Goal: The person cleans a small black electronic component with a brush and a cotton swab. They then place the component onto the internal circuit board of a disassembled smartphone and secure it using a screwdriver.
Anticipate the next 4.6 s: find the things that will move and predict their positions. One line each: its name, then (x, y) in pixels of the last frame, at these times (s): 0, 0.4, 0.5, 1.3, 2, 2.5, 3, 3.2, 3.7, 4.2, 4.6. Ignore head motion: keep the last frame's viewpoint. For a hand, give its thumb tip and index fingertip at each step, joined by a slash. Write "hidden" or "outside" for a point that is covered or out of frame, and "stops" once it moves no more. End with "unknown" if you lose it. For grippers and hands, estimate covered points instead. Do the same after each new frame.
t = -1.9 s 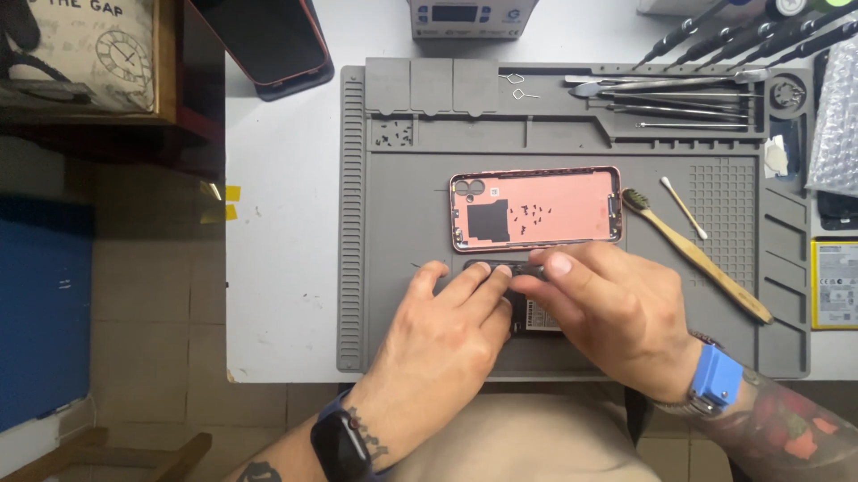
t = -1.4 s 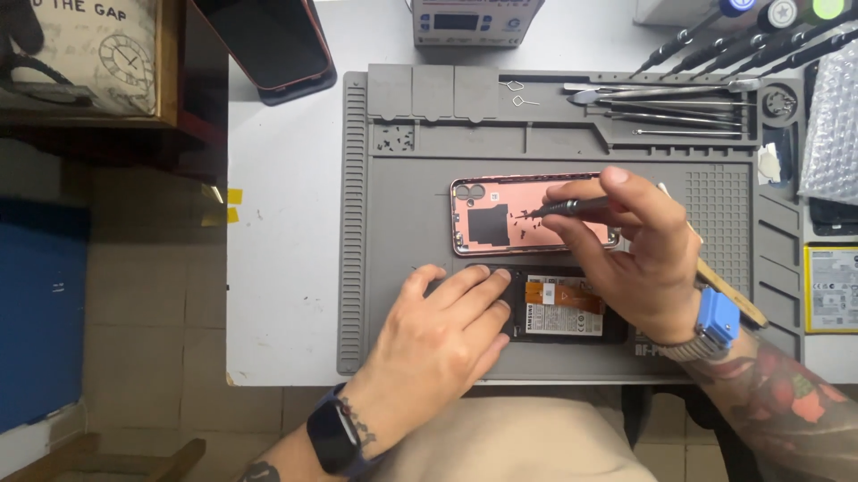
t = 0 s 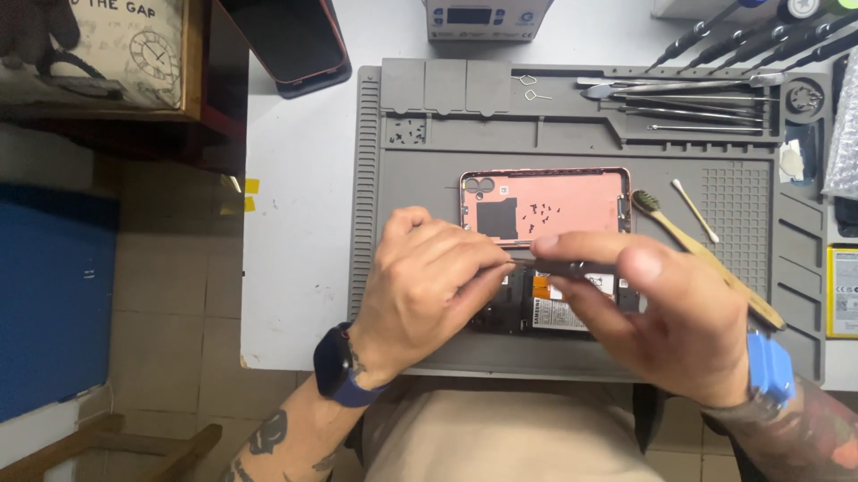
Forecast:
precision screwdriver with red cap: (579, 268) (558, 288) (572, 277) (566, 292) (548, 343) (496, 345) (497, 341) (491, 339) (493, 346) (495, 353) (497, 358)
left hand: (505, 259)/(499, 264) (497, 284)/(485, 285) (496, 289)/(486, 287) (487, 287)/(471, 287) (467, 340)/(476, 332) (482, 328)/(481, 294) (485, 325)/(469, 312) stops
right hand: (569, 291)/(640, 252) (547, 307)/(620, 273) (539, 299)/(635, 246) (548, 314)/(643, 275) (531, 355)/(534, 327) (508, 365)/(504, 352) (497, 362)/(502, 353) (511, 356)/(503, 343) (524, 353)/(499, 351) (512, 355)/(507, 343) (515, 368)/(490, 369)

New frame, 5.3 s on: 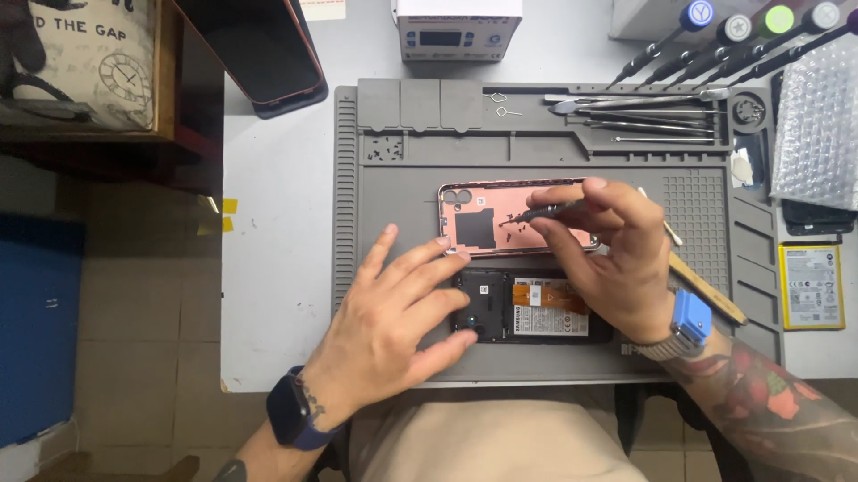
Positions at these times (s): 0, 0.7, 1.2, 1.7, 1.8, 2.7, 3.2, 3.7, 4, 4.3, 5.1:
precision screwdriver with red cap: (552, 212) (633, 241) (676, 292) (702, 311) (693, 313) (661, 305) (660, 298) (656, 311) (653, 308) (654, 316) (687, 321)
left hand: (472, 329)/(460, 303) (512, 283)/(503, 291) (565, 290)/(554, 295) (572, 398)/(597, 329) (573, 401)/(599, 330) (582, 334)/(600, 329) (583, 331)/(599, 328) (586, 332)/(599, 328) (585, 333)/(599, 328) (586, 334)/(602, 327) (580, 334)/(588, 332)
right hand: (544, 224)/(593, 188) (608, 260)/(708, 205) (667, 313)/(726, 284) (666, 323)/(781, 307) (657, 328)/(765, 312) (647, 326)/(698, 300) (647, 318)/(698, 295) (625, 323)/(698, 302) (628, 322)/(688, 299) (620, 327)/(691, 307) (657, 321)/(735, 317)

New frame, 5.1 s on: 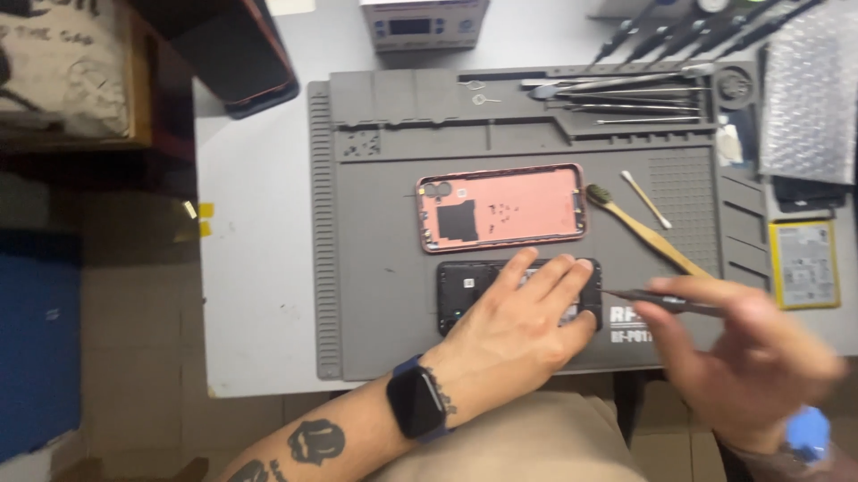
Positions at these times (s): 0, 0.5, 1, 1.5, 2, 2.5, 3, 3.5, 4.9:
precision screwdriver with red cap: (670, 304) (570, 195) (635, 216) (653, 229) (653, 271) (688, 277) (668, 270) (648, 258) (641, 262)
left hand: (564, 322)/(573, 320) (541, 310)/(545, 305) (522, 263)/(515, 265) (534, 268)/(528, 275) (548, 267)/(540, 277) (583, 313)/(566, 269) (569, 329)/(567, 294) (574, 329)/(573, 300) (572, 333)/(574, 299)
right hand: (641, 305)/(717, 298) (559, 211)/(617, 171) (606, 233)/(712, 167) (622, 245)/(738, 191) (629, 300)/(760, 257) (659, 293)/(744, 265) (647, 279)/(735, 268) (640, 268)/(700, 252) (633, 273)/(682, 249)

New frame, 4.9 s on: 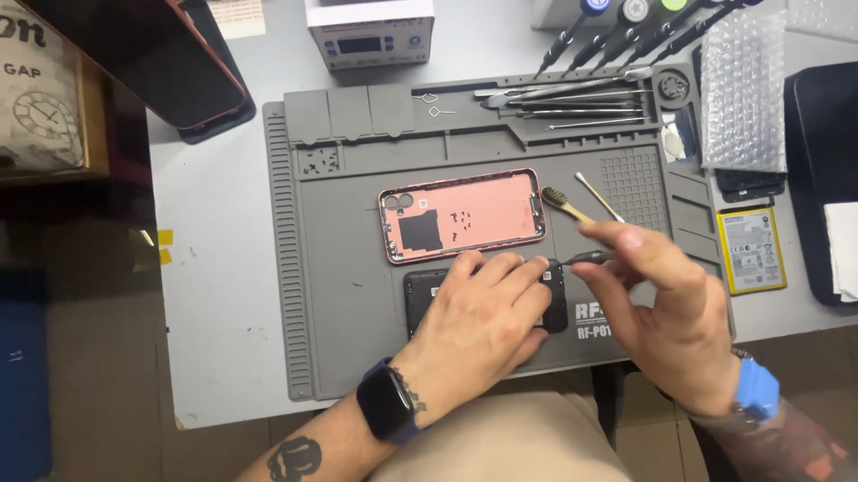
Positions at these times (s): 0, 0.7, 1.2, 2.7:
precision screwdriver with red cap: (595, 257) (587, 257) (594, 261) (540, 27)
left hand: (538, 331)/(536, 298) (538, 330)/(536, 299) (538, 329)/(535, 298) (544, 342)/(549, 280)
right hand: (589, 268)/(627, 243) (587, 267)/(624, 241) (583, 267)/(630, 245) (592, 125)/(618, 88)

